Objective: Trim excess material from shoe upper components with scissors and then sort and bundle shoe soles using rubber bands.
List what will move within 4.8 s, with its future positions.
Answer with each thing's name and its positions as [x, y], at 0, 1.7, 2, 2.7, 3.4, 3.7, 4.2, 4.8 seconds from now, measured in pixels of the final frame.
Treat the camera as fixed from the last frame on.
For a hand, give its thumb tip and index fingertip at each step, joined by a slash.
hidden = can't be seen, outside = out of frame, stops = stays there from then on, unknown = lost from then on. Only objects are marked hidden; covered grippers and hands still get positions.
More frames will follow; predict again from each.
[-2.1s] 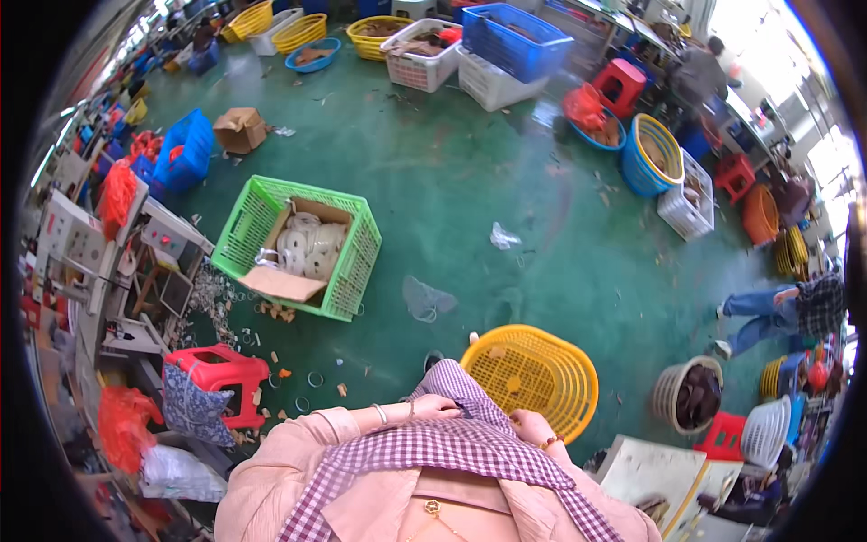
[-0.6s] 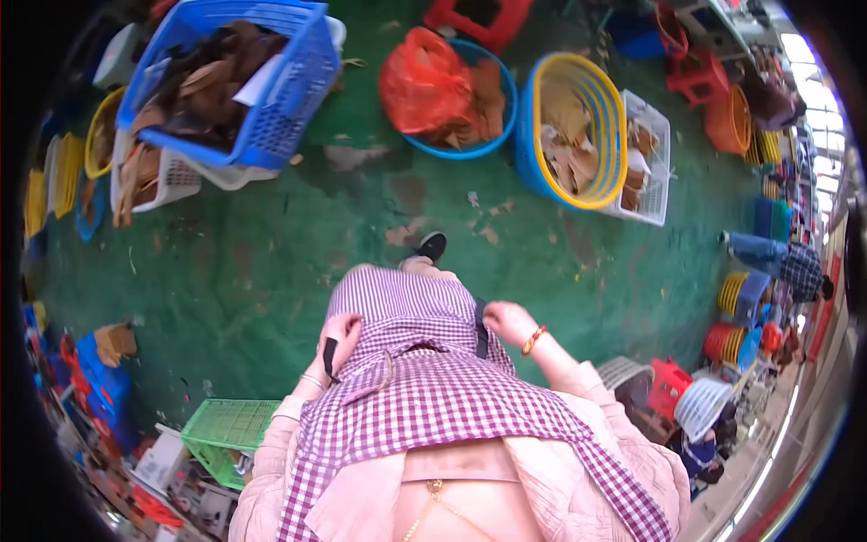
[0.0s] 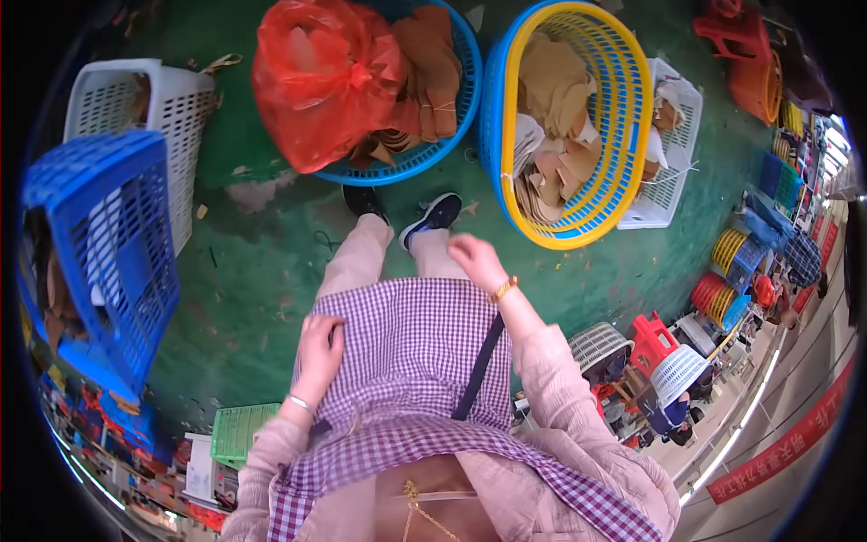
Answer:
knotted red plastic bag: [325, 79] [248, 195] [269, 222] [351, 62] stops
left hand: [338, 334]/[342, 325] [345, 357]/[344, 349] [218, 476]/[216, 469] [385, 311]/[381, 301] [374, 354]/[376, 344] [378, 351]/[377, 343] [381, 385]/[378, 376] [313, 439]/[313, 429]
right hand: [452, 254]/[450, 246] [190, 345]/[195, 328] [184, 363]/[191, 345] [354, 341]/[352, 326] [472, 329]/[467, 323] [461, 320]/[459, 320] [487, 302]/[485, 298] [277, 365]/[279, 355]

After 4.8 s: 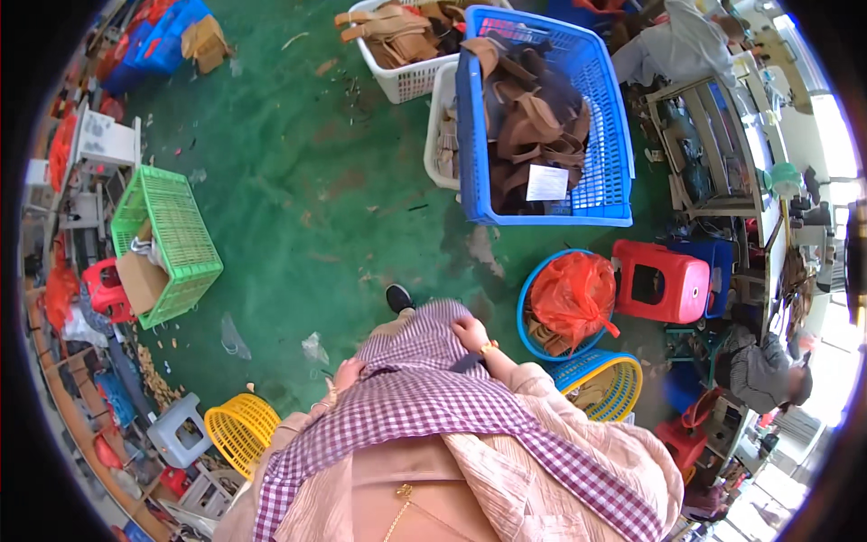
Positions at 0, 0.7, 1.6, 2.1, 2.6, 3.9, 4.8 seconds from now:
left hand: [365, 371]/[365, 366] [267, 201]/[271, 198] [251, 40]/[257, 40] outside outside outside outside
right hand: [452, 329]/[453, 327] [365, 173]/[367, 176] [321, 49]/[320, 54] [327, 13]/[326, 16] outside outside outside

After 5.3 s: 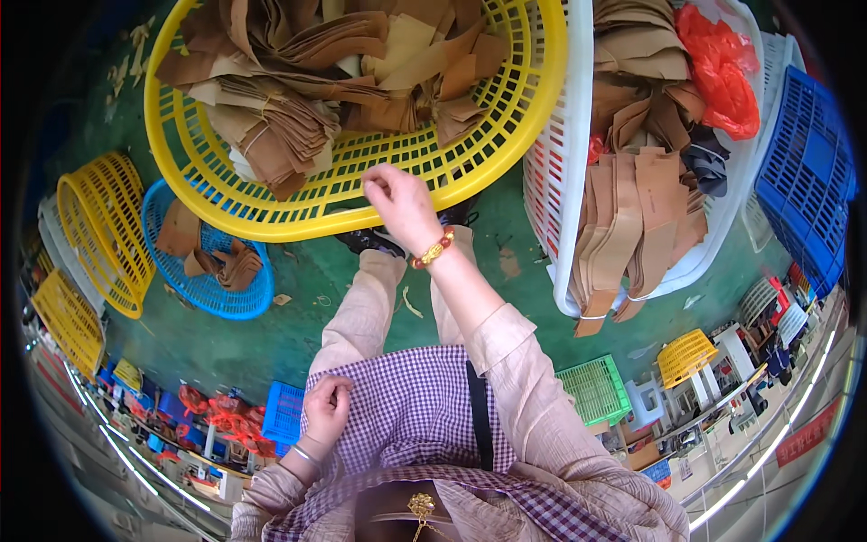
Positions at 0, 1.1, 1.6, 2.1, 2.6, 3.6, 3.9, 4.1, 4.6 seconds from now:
tied bundle of tan shoe pieces: [455, 114] hidden hidden [446, 119] [401, 119] [430, 376] [404, 373] [388, 380] [352, 280]
left hand: [342, 392]/[350, 388] [344, 387]/[352, 383] [349, 387]/[355, 383] [353, 392]/[358, 386] [357, 389]/[362, 385] [371, 353]/[405, 333] [374, 401]/[368, 355] [351, 399]/[344, 357] [307, 303]/[310, 289]
right hand: [369, 190]/[367, 182] [439, 46]/[439, 48] [477, 55]/[466, 56] [401, 114]/[424, 108] [416, 99]/[419, 96] [440, 449]/[386, 447] [445, 460]/[436, 406] [408, 468]/[417, 408] [413, 319]/[394, 281]

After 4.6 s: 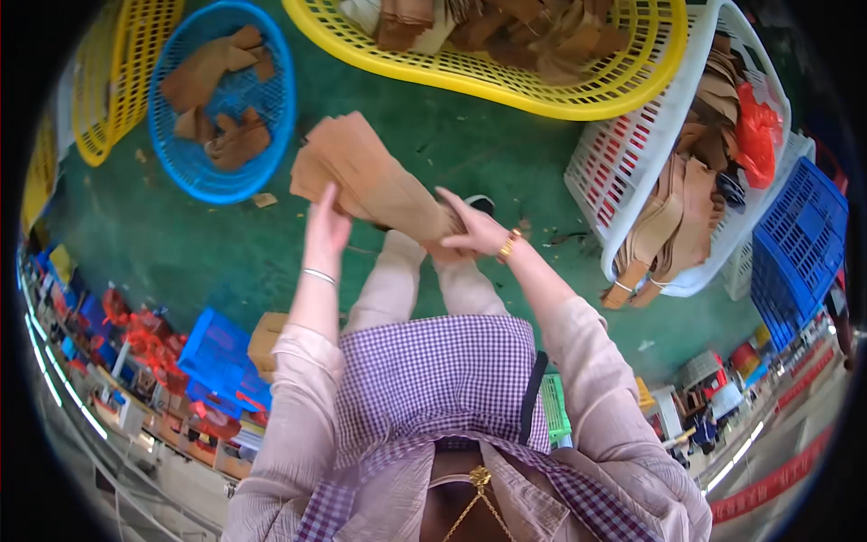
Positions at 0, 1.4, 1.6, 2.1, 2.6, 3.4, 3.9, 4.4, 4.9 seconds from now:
tied bundle of tan shoe pieces: [382, 187] [386, 148] stops
tied bundle of tan shoe pieces: hidden [639, 86] [571, 159] [438, 227] [413, 163] [404, 138] stops
tied bundle of tan shoe pieces: hidden hidden hidden hidden hidden [542, 22] [546, 67] [593, 170] [440, 210]
left hand: [329, 187]/[332, 177] [565, 171]/[600, 158] [569, 205]/[573, 187] [494, 321]/[496, 303] [468, 225]/[472, 219] [442, 246]/[437, 229] [491, 287]/[492, 271] [555, 189]/[582, 181] [385, 190]/[391, 178]
right hand: [446, 243]/[440, 195] [683, 175]/[656, 157] [621, 252]/[594, 241] [450, 215]/[446, 200] [410, 143]/[414, 135] [520, 82]/[521, 62] [543, 64]/[548, 72] [618, 258]/[595, 208] [522, 288]/[509, 255]

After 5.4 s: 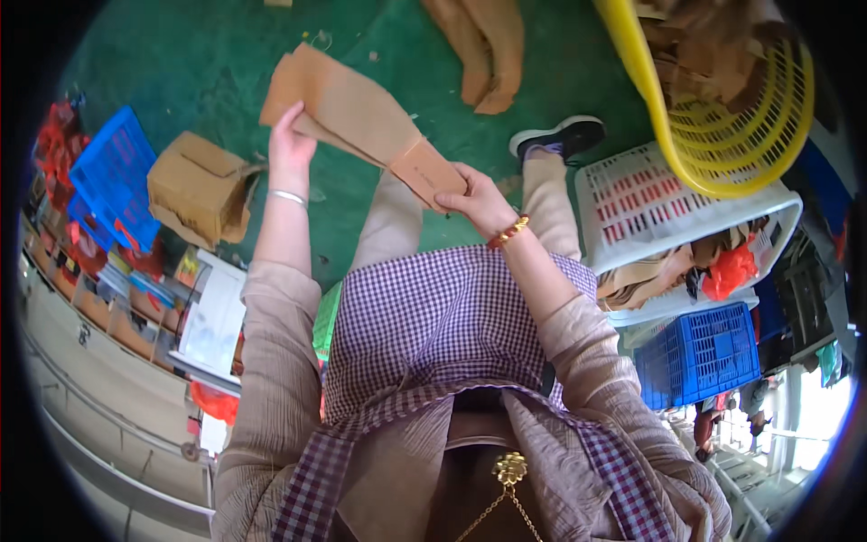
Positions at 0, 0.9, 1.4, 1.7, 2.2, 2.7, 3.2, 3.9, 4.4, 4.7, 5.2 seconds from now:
tied bundle of tan shoe pieces: [363, 122] [368, 136] [370, 63] stops
tan shoe piece bundle with crossed white band: hidden hidden hidden hidden [694, 85] [752, 163] [711, 223] [399, 301] [383, 315] [372, 292] [382, 265]
left hand: [299, 107]/[300, 97] [357, 56]/[369, 40] [344, 83]/[340, 69] [447, 148]/[453, 131] [501, 236]/[508, 222] [531, 261]/[535, 246] [559, 267]/[553, 224] [389, 334]/[386, 282] [394, 362]/[398, 317] [398, 359]/[398, 311] [391, 347]/[394, 297]
right hand: [437, 219]/[435, 191] [324, 283]/[324, 269] [452, 203]/[452, 194] [644, 159]/[642, 144] [661, 70]/[668, 95] [736, 188]/[712, 163] [564, 280]/[541, 260] [472, 162]/[456, 160] [462, 277]/[456, 260] [432, 227]/[426, 227] [436, 192]/[435, 195]

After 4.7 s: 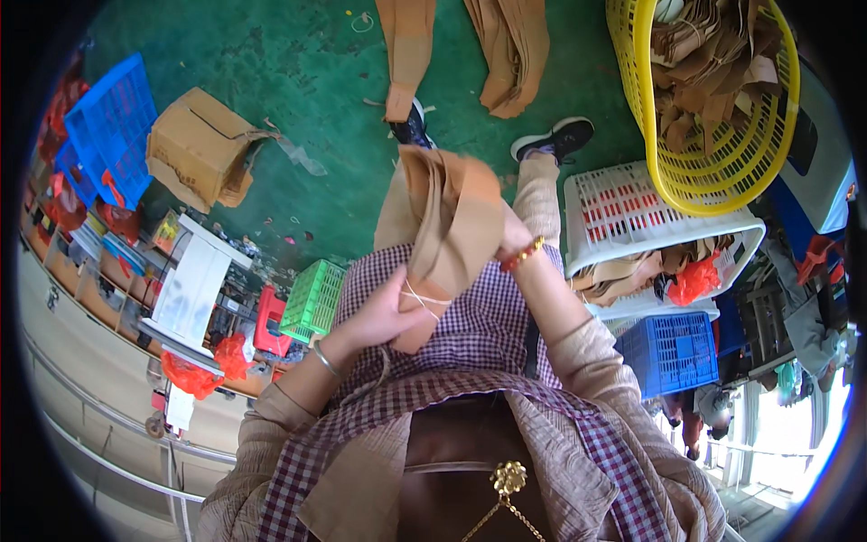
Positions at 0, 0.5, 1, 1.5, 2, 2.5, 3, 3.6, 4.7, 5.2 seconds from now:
tan shoe piece bundle with crossed white band: [442, 244] [447, 225] [414, 154] [400, 58] [405, 51] stops
tan shoe piece bundle with white band: [667, 121] [667, 121] [667, 121] [667, 121] [667, 121] [668, 122] [657, 116] [691, 250] [505, 238] [511, 141]
small dark thread snips: hidden hidden [536, 150] [500, 184] hidden hidden hidden hidden hidden hidden
left hand: [424, 317]/[425, 274] [417, 305]/[419, 261] [400, 207]/[400, 164] [399, 107]/[397, 90] [421, 142]/[419, 121] [473, 267]/[483, 247] [479, 286]/[487, 270] [600, 284]/[613, 261] [488, 185]/[498, 186] [492, 101]/[496, 102]
right hand: [465, 204]/[457, 204] [468, 175]/[465, 178] [538, 156]/[530, 156] [511, 192]/[504, 189] [568, 193]/[561, 185] [656, 116]/[647, 114] [669, 119]/[661, 126] [690, 293]/[666, 263] [494, 329]/[494, 292] [522, 243]/[525, 223]

